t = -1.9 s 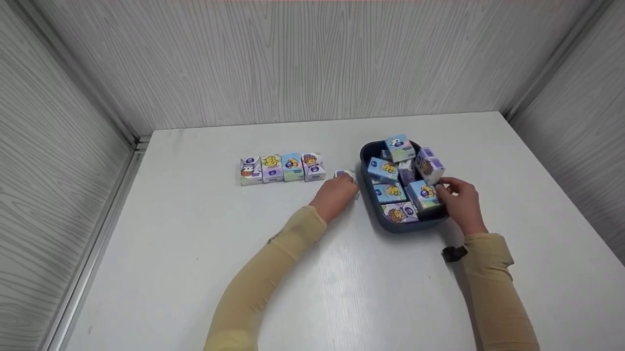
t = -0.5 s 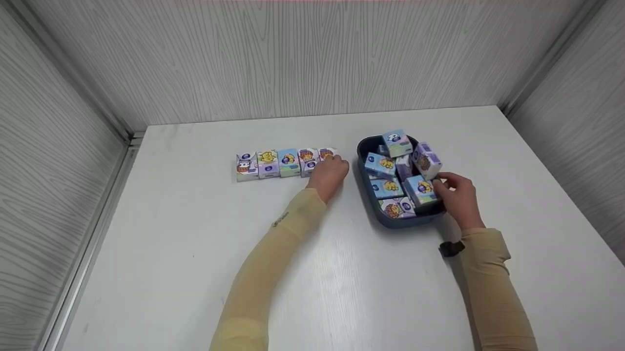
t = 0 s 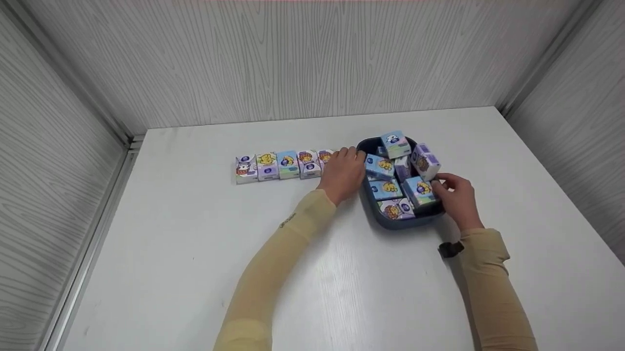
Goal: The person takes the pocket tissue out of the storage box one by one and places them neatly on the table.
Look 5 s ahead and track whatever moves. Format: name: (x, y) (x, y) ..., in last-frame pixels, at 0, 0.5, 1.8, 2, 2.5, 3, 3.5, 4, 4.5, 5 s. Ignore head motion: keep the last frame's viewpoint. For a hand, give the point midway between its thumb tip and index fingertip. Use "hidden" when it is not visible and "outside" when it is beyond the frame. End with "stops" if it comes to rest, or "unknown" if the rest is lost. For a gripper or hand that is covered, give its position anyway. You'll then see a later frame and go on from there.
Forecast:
blue tissue pack with yellow duck: (379, 166) (383, 168) (389, 170) (384, 166) (349, 167) (303, 189) (273, 192) (251, 196) stops
left hand: (358, 155) (382, 170) (391, 177) (387, 171) (350, 169) (305, 187) (276, 187) (255, 194) stops

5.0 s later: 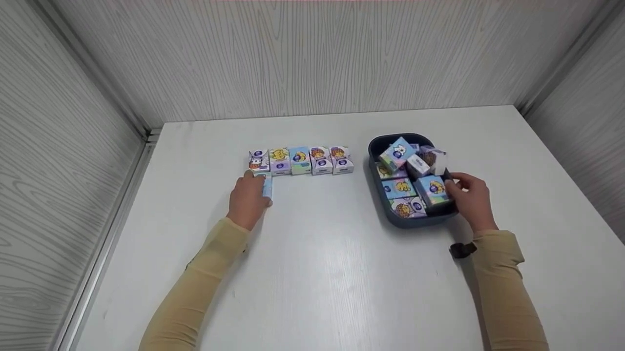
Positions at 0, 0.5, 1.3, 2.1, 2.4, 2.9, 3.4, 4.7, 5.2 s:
blue tissue pack with white cartoon: (397, 154) (397, 154) (397, 154) (400, 152) (399, 152) (399, 153) (393, 153) (304, 190) (284, 183)
left hand: (264, 185) (295, 179) (377, 157) (393, 154) (389, 156) (389, 157) (385, 155) (307, 194) (292, 186)

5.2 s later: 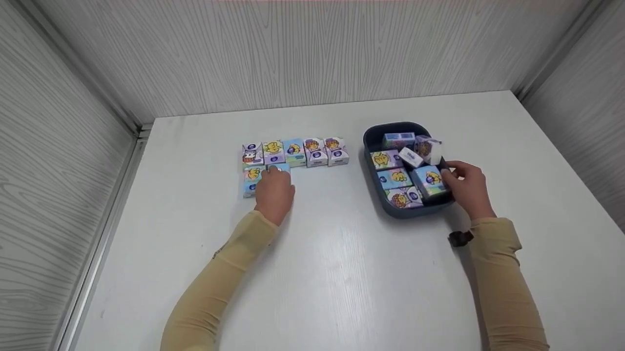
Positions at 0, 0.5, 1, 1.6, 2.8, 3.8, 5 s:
blue-green tissue pack with yellow cartoon: (431, 180) (431, 180) (433, 180) (430, 182) (320, 193) (299, 176) (300, 177)
left hand: (286, 178) (360, 167) (427, 185) (424, 177) (320, 191) (318, 172) (405, 192)

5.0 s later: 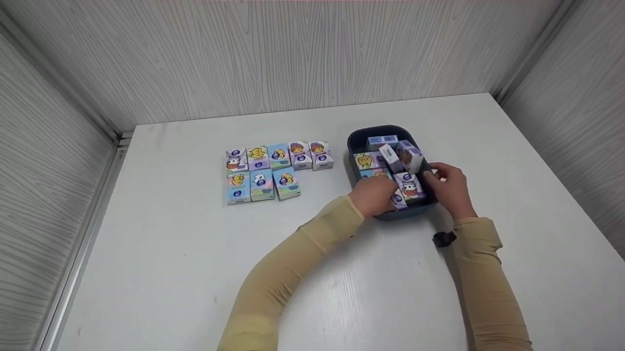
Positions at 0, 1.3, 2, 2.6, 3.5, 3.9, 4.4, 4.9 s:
purple tissue pack with lion cartoon: (392, 199) (344, 172) (325, 190) (313, 184) (304, 178) stops
left hand: (389, 194) (341, 170) (329, 190) (320, 190) (321, 173) (368, 156) (392, 154) (383, 155)

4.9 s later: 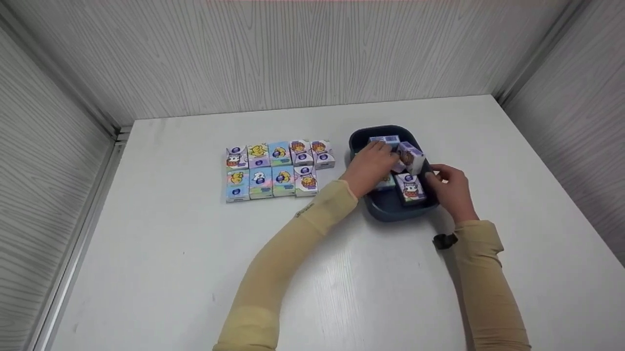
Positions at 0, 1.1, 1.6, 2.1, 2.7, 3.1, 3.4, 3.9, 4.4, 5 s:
purple and white tissue pack with lion cartoon: (391, 158) (339, 189) (335, 186) (327, 176) stops
blue tissue pack with yellow duck: (385, 182) (385, 182) (385, 182) (385, 182) (385, 182) (385, 179) (385, 180) (388, 182) (400, 171) (315, 207)
left hand: (386, 155) (338, 182) (336, 189) (329, 175) (340, 172) (379, 175) (382, 178) (383, 174) (397, 162) (319, 199)

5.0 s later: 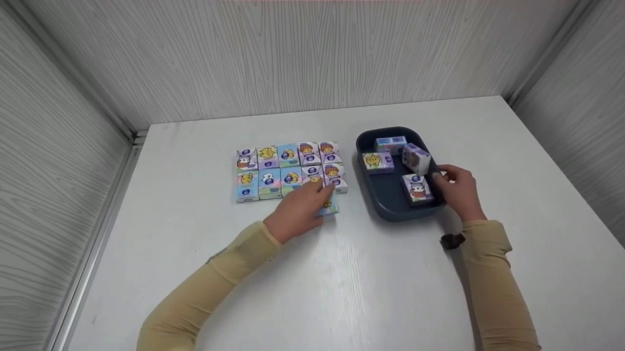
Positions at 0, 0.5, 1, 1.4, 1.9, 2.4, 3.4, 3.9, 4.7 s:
blue tissue pack with yellow duck: (322, 206) (281, 232) (250, 220) (249, 213) stops
purple tissue pack with yellow cartoon: (378, 162) (378, 162) (378, 162) (378, 162) (378, 162) (378, 162) (383, 162) (387, 167) (335, 186)
left hand: (326, 198) (284, 229) (262, 232) (259, 226) (268, 224) (327, 196) (376, 158) (381, 161) (333, 184)

